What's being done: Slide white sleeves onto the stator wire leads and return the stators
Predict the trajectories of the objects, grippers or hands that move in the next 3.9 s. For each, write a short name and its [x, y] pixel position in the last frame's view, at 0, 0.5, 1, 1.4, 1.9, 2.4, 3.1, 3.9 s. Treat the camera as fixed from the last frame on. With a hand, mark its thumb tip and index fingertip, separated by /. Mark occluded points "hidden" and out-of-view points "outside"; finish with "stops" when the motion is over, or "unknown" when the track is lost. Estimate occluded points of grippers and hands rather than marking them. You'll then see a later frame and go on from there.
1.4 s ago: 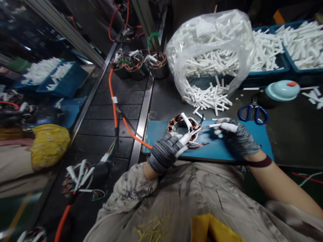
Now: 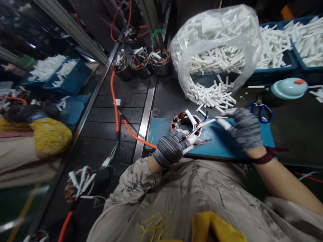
copper-wound stator with orange cable: [185, 128] [186, 128] [186, 127] [186, 127] [186, 128] [186, 127] [185, 128] [93, 127]
white sleeve: hidden [217, 136] [211, 141] [208, 143] [200, 142] [200, 143] [202, 144] hidden
left hand: [191, 144]/[195, 136] [189, 141]/[198, 136] [190, 140]/[194, 133] [189, 139]/[194, 134] [193, 142]/[194, 135] [193, 141]/[195, 137] [188, 144]/[185, 133] [112, 123]/[102, 112]
right hand: [219, 119]/[220, 116] [219, 137]/[218, 133] [213, 144]/[205, 139] [206, 141]/[207, 154] [199, 140]/[206, 151] [202, 143]/[200, 144] [217, 137]/[213, 136] [214, 143]/[209, 138]

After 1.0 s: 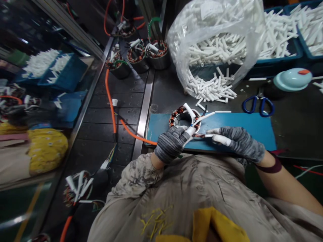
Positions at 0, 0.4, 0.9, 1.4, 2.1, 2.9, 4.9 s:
copper-wound stator with orange cable: [185, 122] [185, 121] [185, 122] [185, 122] [184, 123] [100, 126] [72, 148]
copper-wound stator with orange cable: [138, 57] [138, 57] [138, 57] [138, 57] [138, 57] [138, 57] [175, 125]
white sleeve: [210, 136] [207, 138] [199, 137] [199, 138] [201, 139] hidden hidden
left hand: [189, 135]/[193, 128] [188, 134]/[193, 129] [193, 137]/[193, 130] [192, 136]/[194, 132] [187, 139]/[184, 129] [109, 118]/[99, 107] [163, 100]/[163, 94]
right hand: [213, 138]/[205, 134] [206, 136]/[206, 149] [199, 135]/[205, 146] [202, 138]/[199, 139] [216, 132]/[213, 131] [213, 138]/[209, 134] [168, 143]/[163, 135]

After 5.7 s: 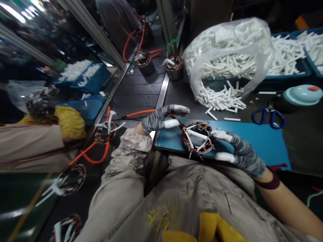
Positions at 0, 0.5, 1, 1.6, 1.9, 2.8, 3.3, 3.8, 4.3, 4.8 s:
copper-wound stator with orange cable: [197, 138] [196, 138] [195, 137] [199, 137] [200, 134] [197, 126] [195, 125] stops
white sleeve: hidden hidden hidden hidden hidden [230, 136] [210, 129] [216, 129] stops
white sleeve: hidden hidden hidden hidden hidden hidden hidden hidden [229, 140] [215, 143]
left hand: [184, 123]/[190, 112] [196, 130]/[197, 131] [195, 134]/[195, 136] [212, 140]/[208, 134] [185, 146]/[194, 130] [185, 140]/[193, 135] [183, 137]/[196, 135] [192, 142]/[199, 135] [193, 143]/[203, 137] [194, 144]/[200, 137]
right hand: [213, 150]/[210, 134] [208, 135]/[201, 129] [195, 136]/[196, 137] [214, 137]/[215, 134] [211, 148]/[216, 144] [227, 136]/[229, 134] [215, 132]/[209, 128] [215, 121]/[211, 119] [230, 139]/[231, 135] [217, 144]/[209, 139]

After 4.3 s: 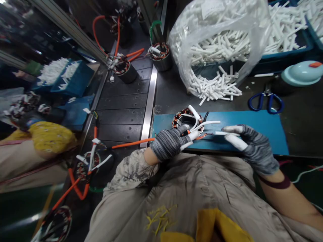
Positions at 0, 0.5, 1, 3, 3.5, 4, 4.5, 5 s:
copper-wound stator with orange cable: [187, 125] [187, 125] [188, 126] [83, 100] [89, 130] stops
copper-wound stator with orange cable: [125, 70] [125, 70] [125, 70] [125, 70] [107, 72] [140, 111] [178, 121] [186, 128]
white sleeve: [225, 133] [210, 137] [203, 137] hidden hidden hidden hidden hidden
left hand: [188, 140]/[198, 132] [189, 140]/[195, 132] [195, 135]/[197, 130] [117, 100]/[109, 97] [136, 87]/[129, 86] [157, 117]/[149, 112] [179, 111]/[189, 103] [184, 113]/[186, 104]
right hand: [226, 132]/[227, 128] [213, 138]/[205, 133] [205, 133]/[207, 145] [224, 140]/[219, 134] [222, 138]/[218, 133] [223, 137]/[216, 133] [190, 129]/[179, 124] [197, 106]/[191, 112]

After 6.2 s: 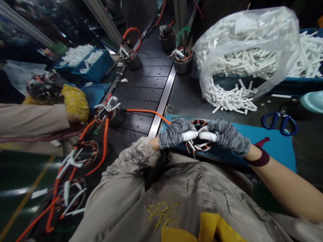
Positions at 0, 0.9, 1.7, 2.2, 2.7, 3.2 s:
copper-wound stator with orange cable: [199, 136] [201, 136] [202, 128] stops
white sleeve: hidden hidden hidden [229, 135] [215, 128] [221, 128]
left hand: [196, 133]/[196, 134] [189, 148]/[195, 130] [200, 145]/[202, 126] [191, 142]/[202, 137] [199, 140]/[207, 133] [201, 144]/[207, 136]
right hand: [198, 135]/[196, 135] [214, 147]/[216, 141] unknown

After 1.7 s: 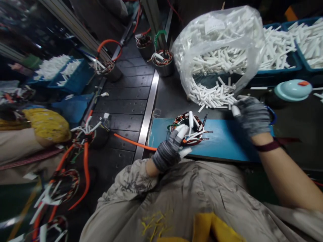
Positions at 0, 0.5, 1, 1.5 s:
white sleeve: hidden [215, 133] [200, 127] [208, 126]
left hand: [190, 146]/[189, 127] [180, 144]/[190, 138] [188, 141]/[194, 133] [190, 145]/[196, 136]

